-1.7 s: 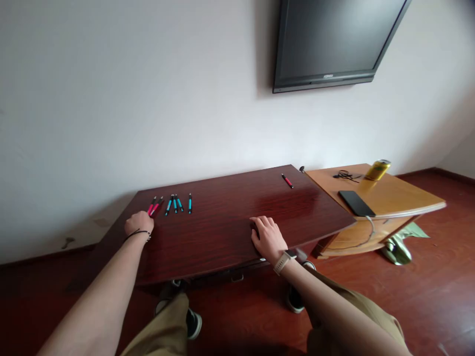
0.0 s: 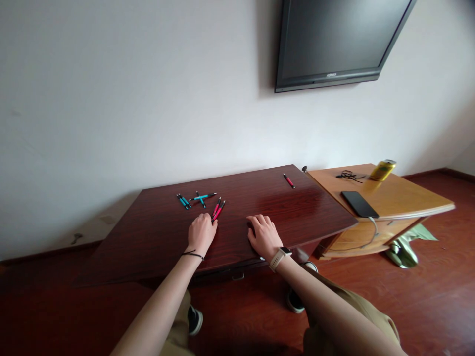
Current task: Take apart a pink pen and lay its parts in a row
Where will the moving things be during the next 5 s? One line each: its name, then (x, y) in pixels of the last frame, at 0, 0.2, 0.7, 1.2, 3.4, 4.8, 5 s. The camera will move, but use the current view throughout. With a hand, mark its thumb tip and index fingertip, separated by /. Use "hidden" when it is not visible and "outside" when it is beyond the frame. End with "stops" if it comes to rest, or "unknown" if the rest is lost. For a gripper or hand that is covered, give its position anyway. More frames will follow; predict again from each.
pink pen (barrel): (219, 211) (219, 211) (219, 211) (219, 211) (219, 211) (226, 219) (229, 220)
teal pen: (204, 197) (204, 197) (204, 193) (200, 199) (196, 202) stops
left hand: (216, 221)/(211, 224) (211, 211)/(206, 212) (197, 199)/(197, 201) (199, 201)/(195, 204) (158, 280)/(172, 281) (212, 229)/(210, 233) (214, 229)/(213, 231)
right hand: (251, 230)/(247, 220) (251, 229)/(248, 219) (251, 229)/(247, 220) (251, 229)/(248, 221) (250, 230)/(247, 222) (241, 215)/(241, 215) (244, 213)/(244, 215)

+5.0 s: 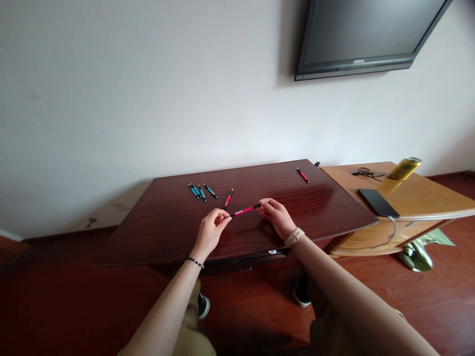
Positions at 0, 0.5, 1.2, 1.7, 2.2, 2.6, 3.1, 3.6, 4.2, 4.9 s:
pink pen (barrel): (243, 211) (242, 212) (245, 204) (245, 204) (244, 206) (241, 208) (237, 211) (235, 211) (234, 211) (225, 208)
pink pen: (228, 200) (228, 200) (228, 199) (219, 194) (213, 192) (209, 196) stops
left hand: (230, 218)/(228, 220) (225, 214)/(224, 222) (230, 215)/(233, 209) (227, 206)/(227, 204) (221, 206)/(221, 197) (229, 211)/(229, 209) (221, 207)/(218, 223) (223, 211)/(222, 210) (219, 207)/(218, 220) (210, 205)/(210, 220)
right hand: (262, 202)/(261, 206) (259, 206)/(262, 214) (265, 202)/(264, 204) (264, 201)/(263, 204) (263, 202)/(262, 205) (259, 205)/(259, 207) (255, 213)/(255, 210) (254, 212)/(255, 209) (253, 211)/(253, 209) (266, 200)/(267, 198)

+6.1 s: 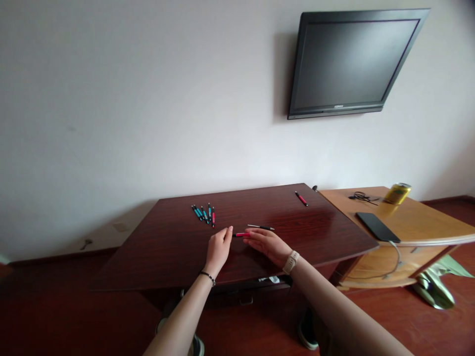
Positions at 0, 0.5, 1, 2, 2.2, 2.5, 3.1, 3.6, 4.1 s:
pink pen (barrel): (240, 234) (245, 224) (250, 215) (246, 233) stops
left hand: (232, 228)/(229, 242) (229, 228)/(230, 238) (232, 229)/(232, 240) (240, 233)/(241, 243) (243, 236)/(243, 241) (239, 231)/(236, 243) (233, 226)/(228, 243) (235, 228)/(232, 240) (234, 228)/(231, 240)
right hand: (251, 233)/(248, 232) (251, 226)/(250, 224) (256, 219)/(254, 217) (248, 227)/(252, 235) (253, 224)/(255, 233) (255, 222)/(254, 236) (251, 228)/(251, 235) stops

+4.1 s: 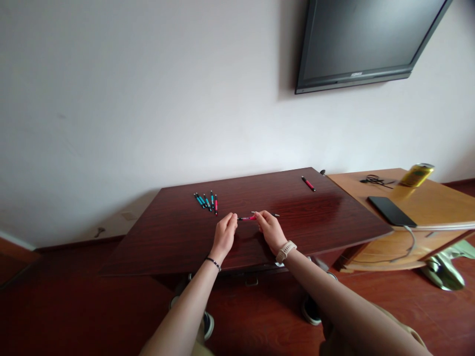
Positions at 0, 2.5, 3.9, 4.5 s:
pink pen (barrel): (248, 219) (277, 195) (254, 224) (251, 226)
right hand: (255, 212)/(254, 220) (279, 192)/(282, 202) (257, 212)/(261, 221) (254, 214)/(259, 222)

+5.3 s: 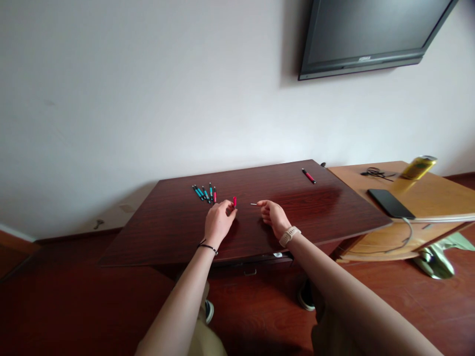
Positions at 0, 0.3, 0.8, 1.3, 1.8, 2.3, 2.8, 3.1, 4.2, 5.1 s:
pink pen (barrel): (235, 204) (232, 202) (231, 205) (231, 206) (232, 207) (232, 204) (235, 205) (236, 206) hidden (235, 213)
left hand: (235, 210)/(234, 211) (233, 208)/(231, 208) (232, 213)/(230, 214) (231, 214)/(230, 213) (228, 211)/(227, 202) (234, 205)/(234, 208) (238, 208)/(237, 199) (238, 209)/(238, 201) (236, 207)/(238, 203) (224, 217)/(226, 215)
right hand: (263, 207)/(259, 205) (262, 203)/(263, 204) (262, 204)/(262, 206) (265, 208)/(263, 205) (257, 206)/(257, 207) (255, 207)/(258, 209) (256, 213)/(255, 211) (254, 216)/(254, 215) (245, 212)/(250, 213) (262, 205)/(258, 198)

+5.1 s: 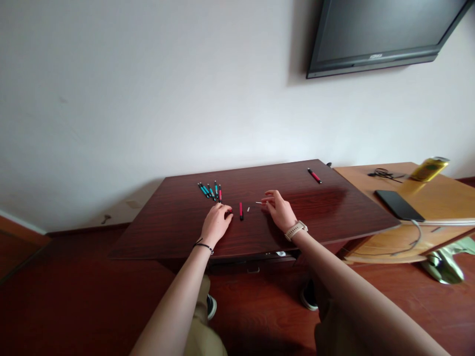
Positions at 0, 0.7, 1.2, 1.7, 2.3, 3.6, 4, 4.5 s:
left hand: (230, 214)/(233, 212) (243, 211)/(249, 209) (250, 213)/(253, 208) (246, 215)/(250, 209) (252, 212)/(252, 212) (252, 209)/(254, 208) (249, 211)/(250, 205) (233, 217)/(234, 205)
right hand: (269, 203)/(265, 196) (263, 208)/(257, 203) (260, 210)/(258, 201) (260, 210)/(256, 199) (257, 211)/(253, 199) (262, 210)/(259, 198) (264, 209)/(260, 197) (276, 205)/(273, 199)

